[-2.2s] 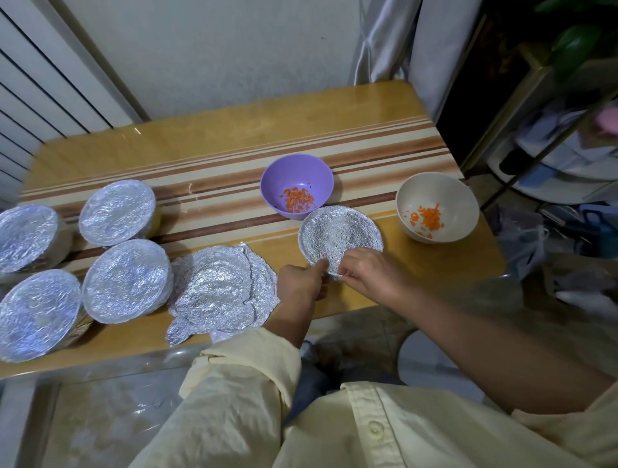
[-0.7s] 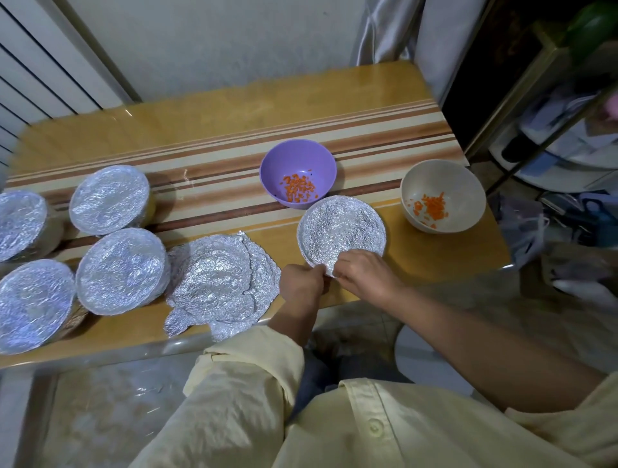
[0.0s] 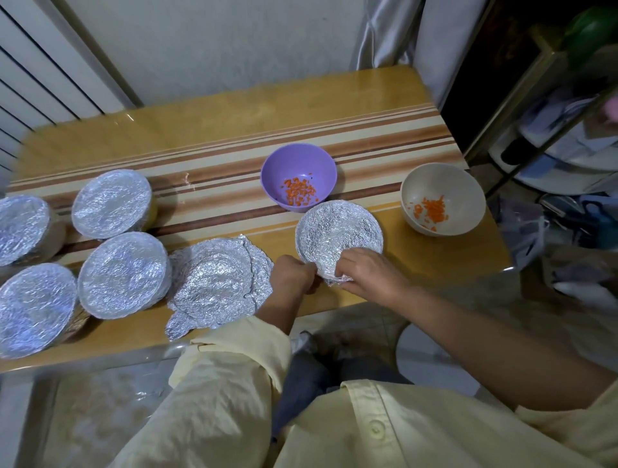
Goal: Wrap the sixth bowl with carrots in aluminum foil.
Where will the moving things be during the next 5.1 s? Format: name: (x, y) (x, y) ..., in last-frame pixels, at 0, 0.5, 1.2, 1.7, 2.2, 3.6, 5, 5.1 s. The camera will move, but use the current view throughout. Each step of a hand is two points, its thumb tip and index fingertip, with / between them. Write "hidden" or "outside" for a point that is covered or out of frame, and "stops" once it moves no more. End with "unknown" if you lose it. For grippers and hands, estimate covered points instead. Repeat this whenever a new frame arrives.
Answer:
left hand: (315, 269)/(318, 282) (328, 266)/(326, 279) (326, 272)/(335, 282) (330, 263)/(331, 282) (326, 273)/(327, 281) (323, 272)/(320, 283) (319, 273)/(318, 281) (318, 274)/(317, 281)

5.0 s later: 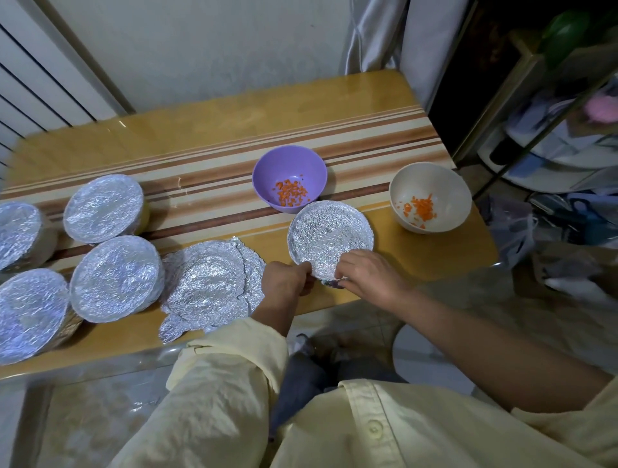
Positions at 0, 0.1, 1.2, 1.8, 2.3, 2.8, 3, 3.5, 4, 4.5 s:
left hand: (311, 272)/(310, 279) (310, 273)/(309, 280) (314, 262)/(312, 273) (308, 272)/(303, 273) (319, 270)/(313, 273) (321, 269)/(319, 278) (324, 270)/(321, 279) (323, 277)/(322, 279) (315, 269)/(318, 275) (320, 269)/(321, 277)
right hand: (343, 290)/(344, 280) (344, 284)/(343, 280) (345, 281)/(344, 275) (337, 280)/(337, 278) (340, 283)/(339, 280) (335, 279)/(336, 277) (333, 280)/(334, 278) (333, 278)/(331, 277) (339, 288)/(336, 272) (340, 280)/(340, 277)

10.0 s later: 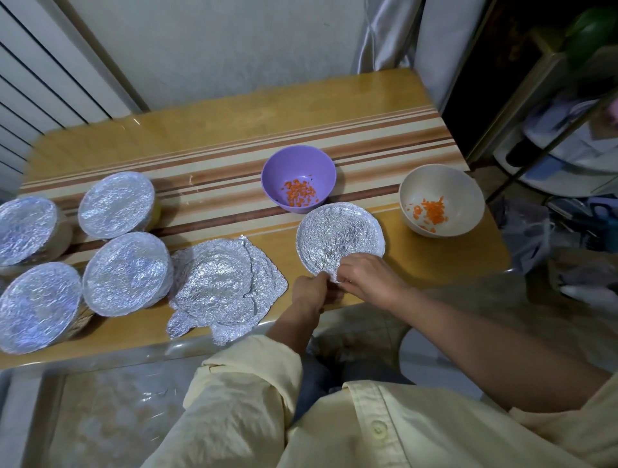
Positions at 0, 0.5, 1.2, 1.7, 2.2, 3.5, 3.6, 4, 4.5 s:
foil-covered bowl: (340, 243) (338, 243) (343, 250) (327, 258) (327, 259) (332, 271) stops
left hand: (326, 277)/(335, 288) (319, 274)/(327, 287) (316, 273)/(324, 293) (285, 247)/(281, 276) (290, 240)/(298, 233) (297, 239)/(307, 235) stops
right hand: (344, 287)/(348, 284) (351, 290)/(351, 282) (332, 288)/(335, 286) (371, 224)/(364, 223) (354, 232)/(347, 225) (332, 227)/(324, 226) (331, 227)/(323, 227) (321, 229)/(314, 225) (331, 218)/(321, 211)

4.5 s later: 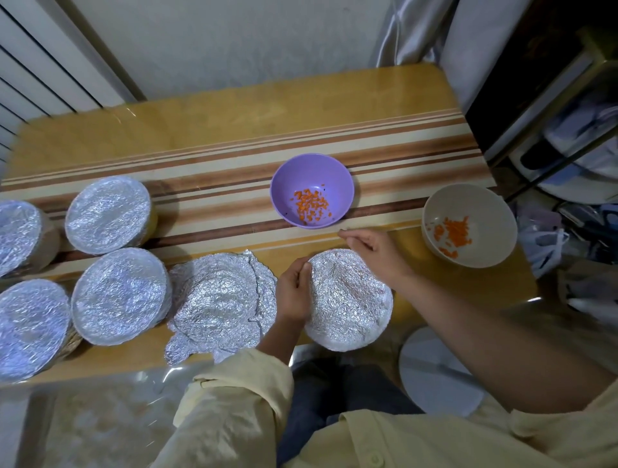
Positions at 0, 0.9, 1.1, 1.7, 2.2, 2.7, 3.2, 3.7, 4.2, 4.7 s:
foil-covered bowl: (346, 299) (344, 295) (341, 291) (338, 288) (337, 289) (334, 290) (334, 291) (333, 292) (332, 290) (329, 289)
left hand: (307, 265)/(318, 258) (300, 268)/(307, 260) (294, 271)/(302, 263) (289, 278)/(296, 269) (286, 285)/(294, 277) (286, 273)/(291, 261) (284, 274)/(290, 262) (283, 279)/(288, 267) (283, 285)/(285, 275) (273, 293)/(276, 293)
right hand: (347, 241)/(337, 232) (364, 258)/(363, 256) (369, 253)/(374, 253) (377, 265)/(380, 265) (377, 269)/(378, 269) (369, 269)/(371, 270) (381, 270)/(387, 288) (381, 274)/(385, 288) (383, 282)/(369, 271) (385, 268)/(383, 253)

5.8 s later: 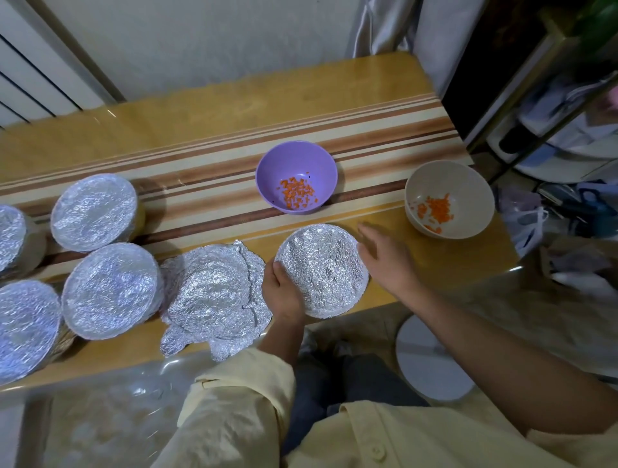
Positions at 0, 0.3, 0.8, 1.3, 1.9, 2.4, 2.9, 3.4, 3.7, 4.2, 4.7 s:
foil-covered bowl: (322, 270) (321, 272) (324, 275) (319, 268) (321, 265) (322, 266) (318, 271) (305, 261) (276, 255) (222, 209) (225, 190)
purple bowl with diced carrots: (296, 177) (296, 177) (296, 177) (296, 177) (296, 177) (296, 177) (296, 177) (296, 177) (296, 177) (299, 179) (316, 212)
left hand: (272, 265)/(286, 269) (273, 263)/(283, 261) (275, 257)/(285, 254) (270, 259)/(279, 254) (273, 268)/(282, 269) (273, 273)/(281, 268) (269, 274)/(283, 274) (270, 270)/(284, 262) (237, 275)/(260, 264) (201, 228)/(210, 232) (215, 204)/(215, 212)
right hand: (358, 244)/(355, 225) (353, 249)/(346, 235) (338, 234)/(328, 225) (350, 223)/(350, 210) (386, 232)/(370, 232) (381, 229)/(359, 234) (362, 230)/(349, 232) (341, 245)/(329, 247) (329, 220)/(320, 216) (311, 200)/(325, 215) (350, 216)/(347, 217)

